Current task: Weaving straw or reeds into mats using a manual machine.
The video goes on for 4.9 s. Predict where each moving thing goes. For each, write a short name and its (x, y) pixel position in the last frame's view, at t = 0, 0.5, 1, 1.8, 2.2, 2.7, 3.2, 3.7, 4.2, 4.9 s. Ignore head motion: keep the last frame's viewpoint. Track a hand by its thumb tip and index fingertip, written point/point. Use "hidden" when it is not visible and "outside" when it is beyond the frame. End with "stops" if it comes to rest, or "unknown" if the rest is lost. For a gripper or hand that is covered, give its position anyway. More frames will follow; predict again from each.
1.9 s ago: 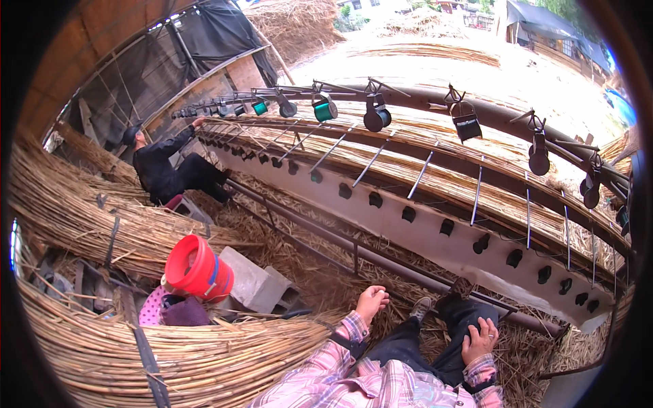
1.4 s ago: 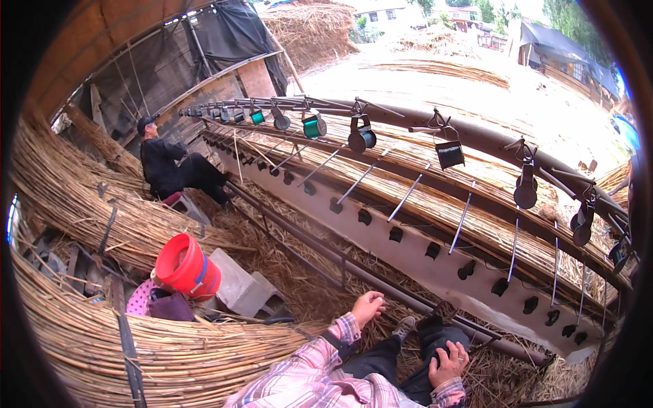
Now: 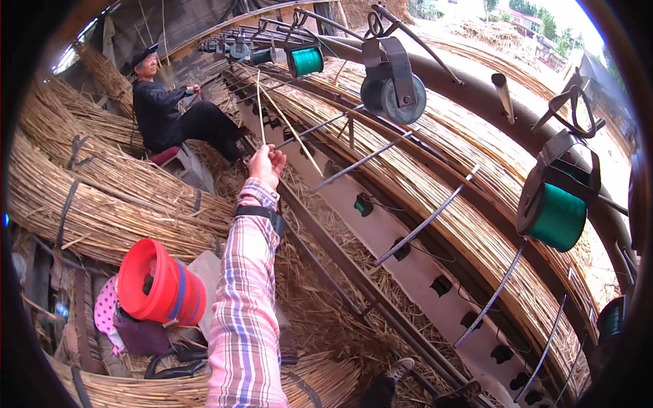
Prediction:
left hand: (265, 144)/(270, 148) (259, 121)/(265, 122) (387, 145)/(369, 136) outside outside outside outside outside outside outside

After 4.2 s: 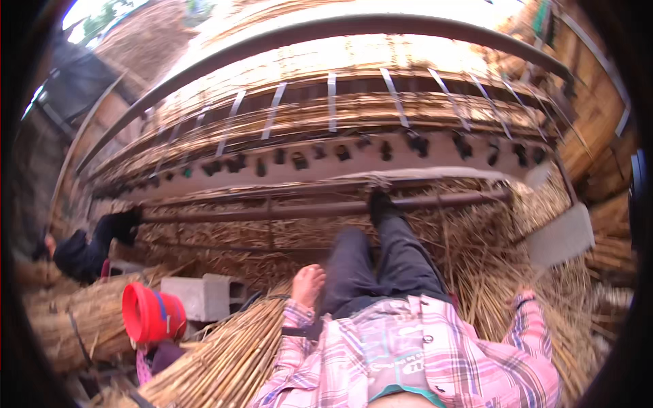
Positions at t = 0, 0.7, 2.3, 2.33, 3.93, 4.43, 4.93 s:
small bunch of reeds: hidden hidden (359, 112) (348, 116) (263, 128) (293, 120) (385, 92)
left hand: (311, 268)/(316, 267) (319, 256)/(324, 257) (412, 154)/(414, 150) (396, 152)/(398, 149) (226, 128)/(238, 124) (257, 117)/(272, 110) (297, 106)/(293, 106)
right hand: (507, 300)/(522, 285) (445, 326)/(455, 324) (422, 227)/(428, 203) (425, 224)/(434, 198) (563, 238)/(558, 244) unknown

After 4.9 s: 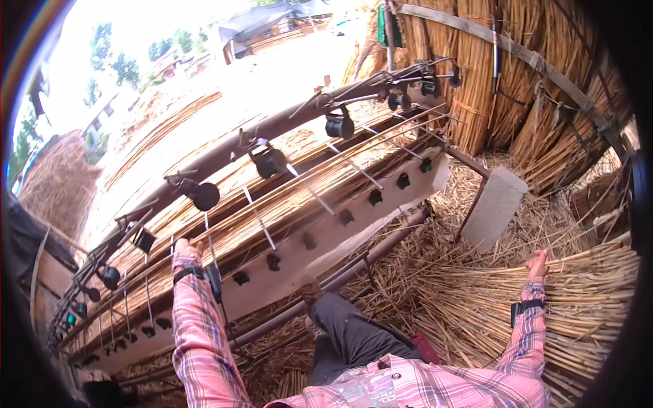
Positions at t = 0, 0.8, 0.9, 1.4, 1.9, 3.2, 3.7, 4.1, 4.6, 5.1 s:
small bunch of reeds: (260, 201) (230, 227) hidden hidden hidden hidden hidden hidden hidden hidden
single long reed: (571, 231) (510, 225) (467, 225) (135, 344) (215, 379) (267, 189) (222, 214) hidden hidden hidden
left hand: (194, 251)/(192, 252) (186, 249)/(192, 252) (204, 289)/(209, 288) (188, 353)/(194, 349) (178, 383)/(183, 380) (173, 245)/(179, 247) (187, 225)/(186, 223) outside unknown
right hand: (545, 250)/(536, 252) (494, 217)/(487, 225) (449, 224)/(444, 233) (304, 336)/(299, 329) (329, 333)/(326, 328) (338, 331)/(331, 324) (347, 332)/(338, 325) (342, 331)/(333, 325) (350, 339)/(343, 331) (461, 291)/(462, 282)

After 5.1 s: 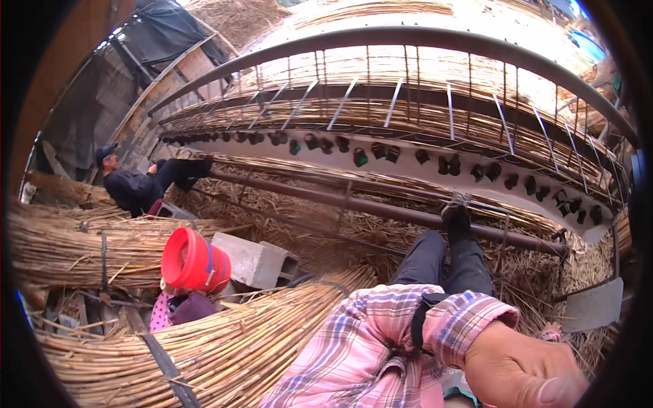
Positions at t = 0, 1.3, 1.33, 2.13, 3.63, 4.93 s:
small bunch of reeds with a broken stalk: hidden hidden hidden hidden (501, 182) (475, 109)
right hand: (539, 332)/(544, 327) (519, 280)/(522, 275) (517, 283)/(521, 279) unknown

